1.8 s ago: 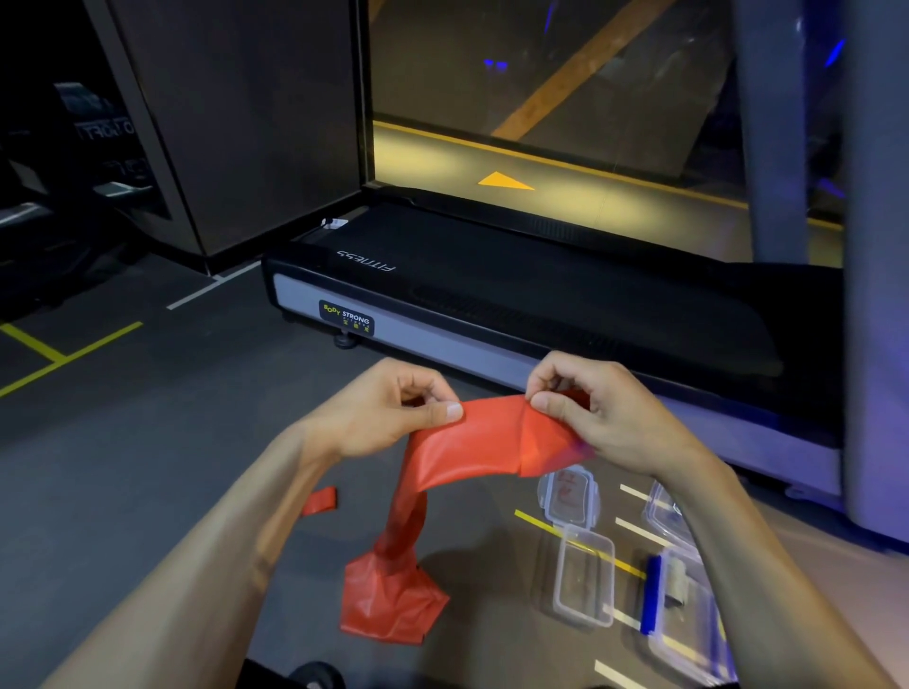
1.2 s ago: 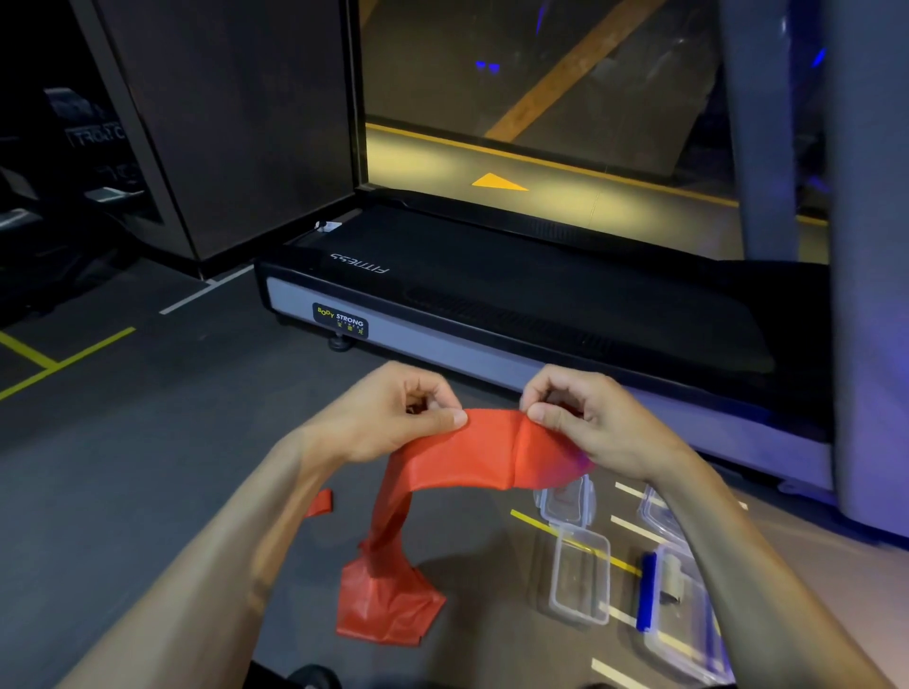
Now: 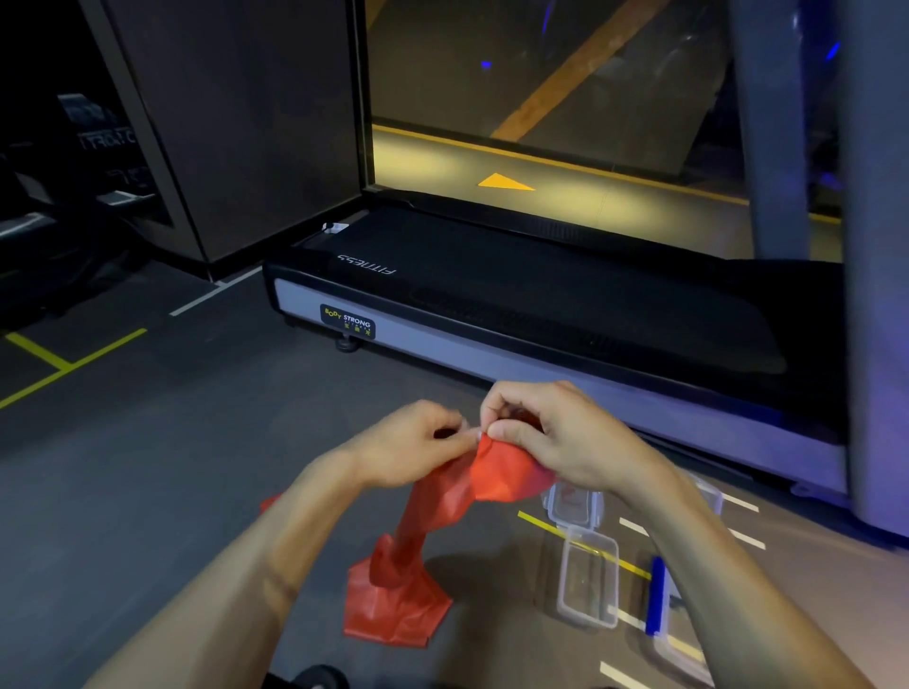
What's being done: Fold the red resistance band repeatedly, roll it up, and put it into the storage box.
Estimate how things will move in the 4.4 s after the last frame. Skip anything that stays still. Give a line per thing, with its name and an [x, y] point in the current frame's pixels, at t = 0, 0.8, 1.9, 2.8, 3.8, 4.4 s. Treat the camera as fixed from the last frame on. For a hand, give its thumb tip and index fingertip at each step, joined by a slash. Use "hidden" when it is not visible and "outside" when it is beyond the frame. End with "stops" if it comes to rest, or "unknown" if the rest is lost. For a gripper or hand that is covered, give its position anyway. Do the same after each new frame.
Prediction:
long red resistance band: [438, 500] [430, 485] [435, 494] [458, 472] [449, 488] [449, 485]
left hand: [485, 438]/[461, 461] [462, 438]/[459, 449] [487, 434]/[477, 449] [480, 433]/[477, 435] [489, 431]/[469, 437] [490, 431]/[482, 440]
right hand: [489, 428]/[490, 433] [547, 415]/[545, 418] [490, 416]/[491, 420] [539, 395]/[538, 400] [494, 418]/[494, 423] [492, 415]/[493, 422]

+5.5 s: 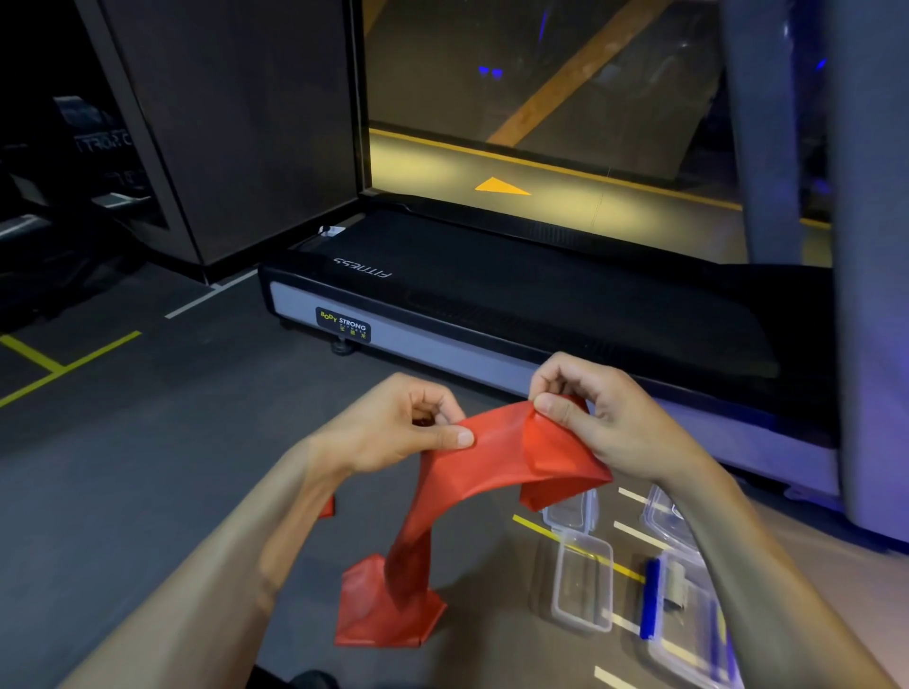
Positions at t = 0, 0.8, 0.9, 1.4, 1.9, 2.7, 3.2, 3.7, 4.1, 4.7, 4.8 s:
long red resistance band: [452, 477] [435, 459] [417, 445] [427, 463] [421, 493] [462, 495] [445, 484] [425, 485] [432, 480] [434, 481] [447, 492]
left hand: [470, 443]/[460, 440] [462, 410]/[457, 413] [454, 393]/[451, 395] [467, 416]/[459, 419] [477, 444]/[457, 449] [467, 455]/[465, 458] [472, 432]/[468, 445] [456, 435]/[441, 447] [460, 434]/[449, 452] [473, 429]/[468, 441] [473, 441]/[466, 451]
right hand: [537, 402]/[535, 407] [525, 395]/[527, 401] [527, 386]/[527, 391] [533, 389]/[534, 396] [480, 426]/[480, 432] [512, 411]/[513, 416] [527, 410]/[528, 416] [530, 396]/[526, 402] [523, 381]/[522, 383] [481, 420]/[482, 427] [488, 412]/[489, 417]

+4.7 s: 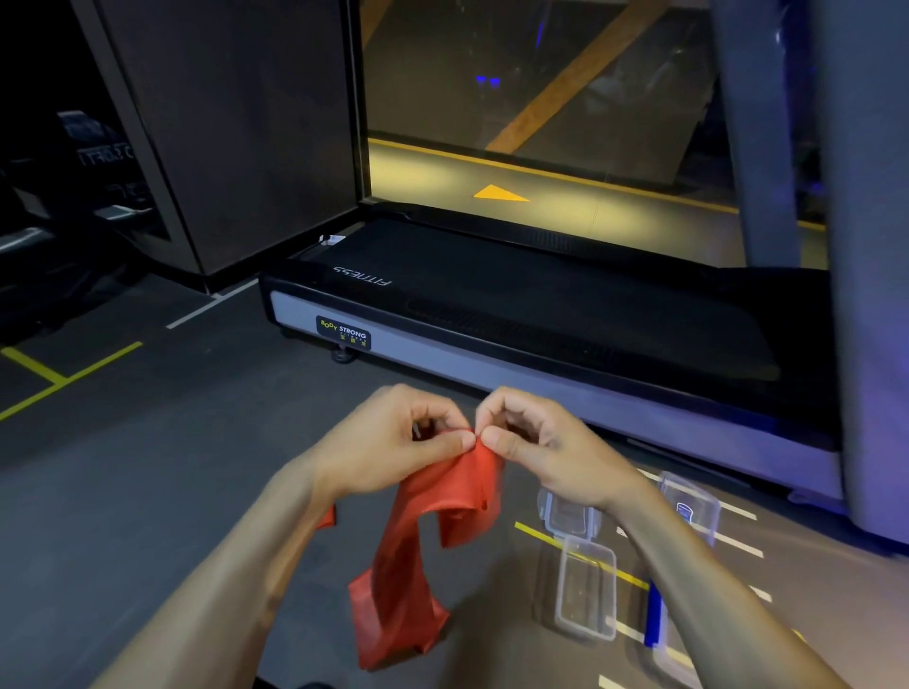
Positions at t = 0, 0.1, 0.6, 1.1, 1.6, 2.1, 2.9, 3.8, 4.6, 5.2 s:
long red resistance band: [433, 490] [446, 501] [462, 482] [401, 436] [454, 462] [446, 462] [425, 486] [450, 499] [436, 419] [437, 449]
left hand: [471, 437]/[467, 449] [472, 449]/[465, 459] [465, 459]/[459, 461] [438, 387]/[429, 390] [454, 433]/[437, 434] [458, 419]/[450, 429] [461, 436]/[446, 452] [455, 472]/[449, 480] [445, 390]/[448, 395] [450, 415]/[436, 421]
right hand: [479, 428]/[480, 435] [486, 420]/[487, 425] [530, 406]/[530, 412] [512, 387]/[515, 391] [518, 389]/[518, 396] [529, 389]/[530, 397] [520, 419]/[520, 426] [494, 421]/[495, 428] [524, 395]/[526, 401] [529, 398]/[530, 405]

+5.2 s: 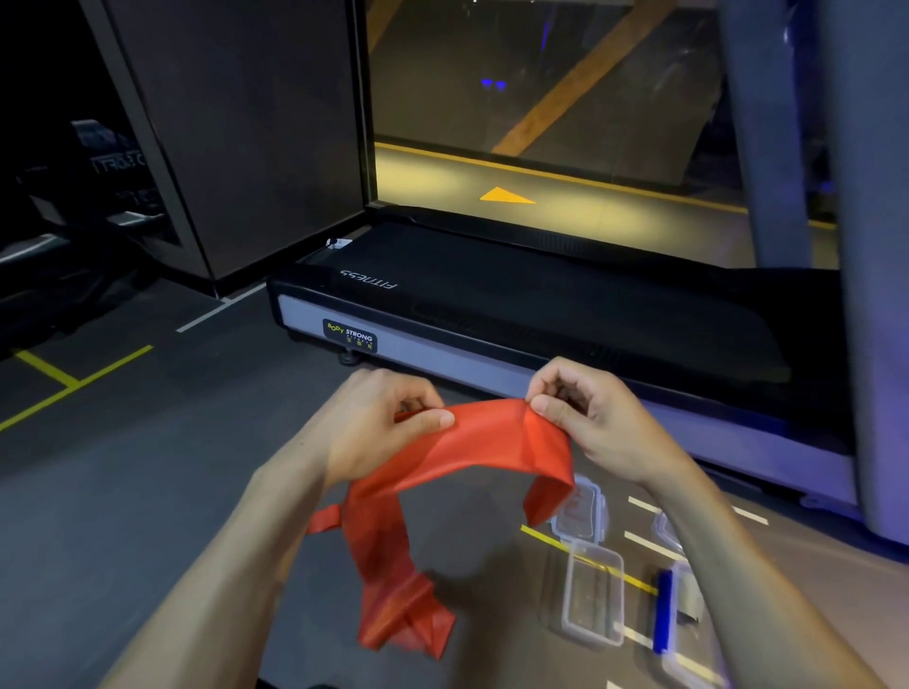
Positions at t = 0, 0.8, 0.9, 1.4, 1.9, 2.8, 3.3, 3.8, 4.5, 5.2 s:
long red resistance band: [440, 452] [424, 480] [427, 491] [428, 491] [451, 502] [443, 476] [443, 459] [424, 499] [438, 483] [429, 477]
left hand: [453, 417]/[440, 423] [454, 429]/[447, 444] [465, 437]/[455, 452] [468, 437]/[445, 450] [465, 457]/[453, 469] [460, 432]/[444, 445] [455, 419]/[447, 425] [460, 433]/[438, 444] [451, 448]/[444, 458] [442, 435]/[435, 442]
right hand: [533, 401]/[533, 408] [520, 407]/[521, 413] [499, 412]/[497, 418] [469, 429]/[472, 437] [492, 420]/[491, 427] [515, 403]/[516, 409] [508, 407]/[510, 414] [458, 429]/[459, 432] [478, 421]/[478, 426] [485, 420]/[487, 426]

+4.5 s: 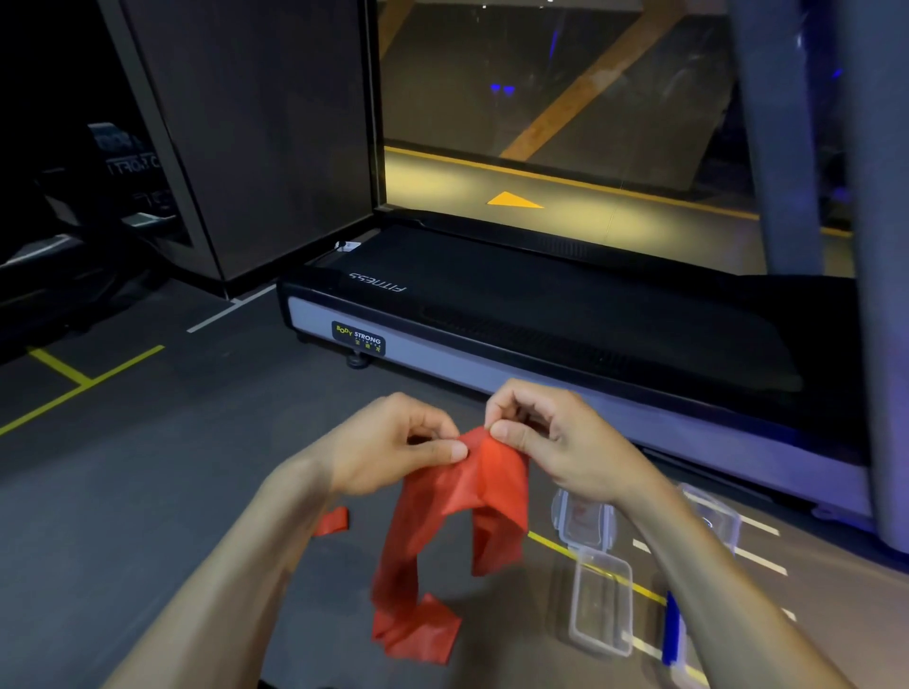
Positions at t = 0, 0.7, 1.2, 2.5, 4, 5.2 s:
long red resistance band: [452, 489] [442, 483] [422, 500] [345, 330] [388, 480] [429, 471]
left hand: [464, 453]/[457, 464] [456, 441]/[449, 447] [455, 449]/[447, 452] [355, 291]/[345, 287] [390, 438]/[385, 448] [415, 448]/[414, 451]
right hand: [492, 427]/[492, 433] [499, 426]/[501, 433] [475, 448]/[474, 450] [447, 368]/[449, 375] [449, 416]/[450, 422] [471, 427]/[472, 432]

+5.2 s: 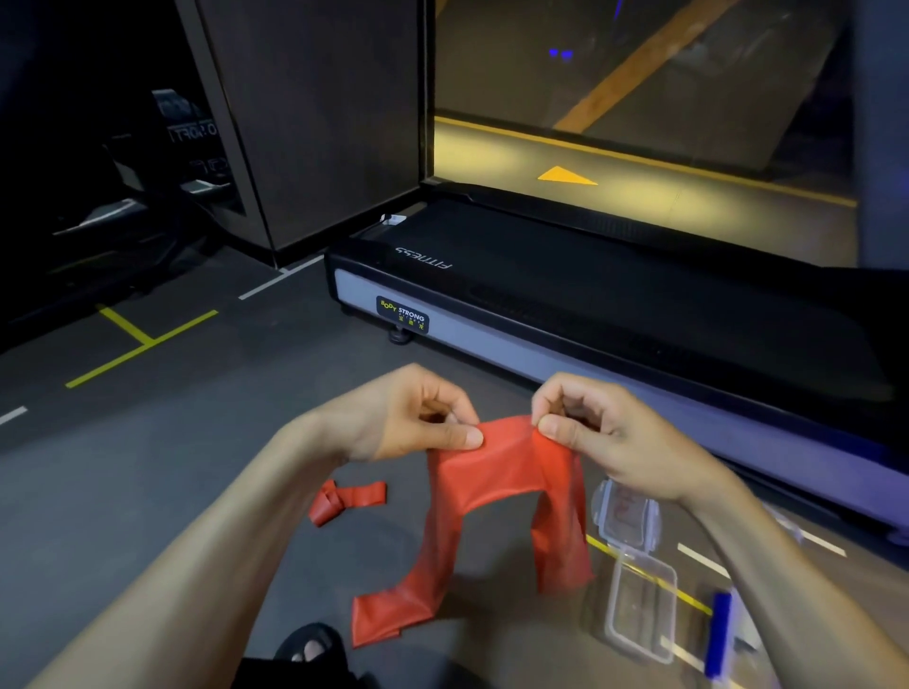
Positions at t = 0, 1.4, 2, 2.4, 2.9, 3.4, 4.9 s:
long red resistance band: [490, 469] [463, 487] [495, 453] [498, 447] [478, 482] [462, 482] [502, 449]
left hand: [475, 443]/[474, 445] [487, 428]/[465, 443] [471, 447]/[448, 460] [471, 425]/[470, 438] [486, 440]/[474, 460] [474, 444]/[455, 457] [472, 432]/[464, 440]
right hand: [537, 425]/[538, 431] [491, 415]/[491, 425] [530, 383]/[531, 389] [549, 388]/[548, 395] [508, 411]/[504, 414] [479, 424]/[480, 433] [551, 399]/[550, 404]

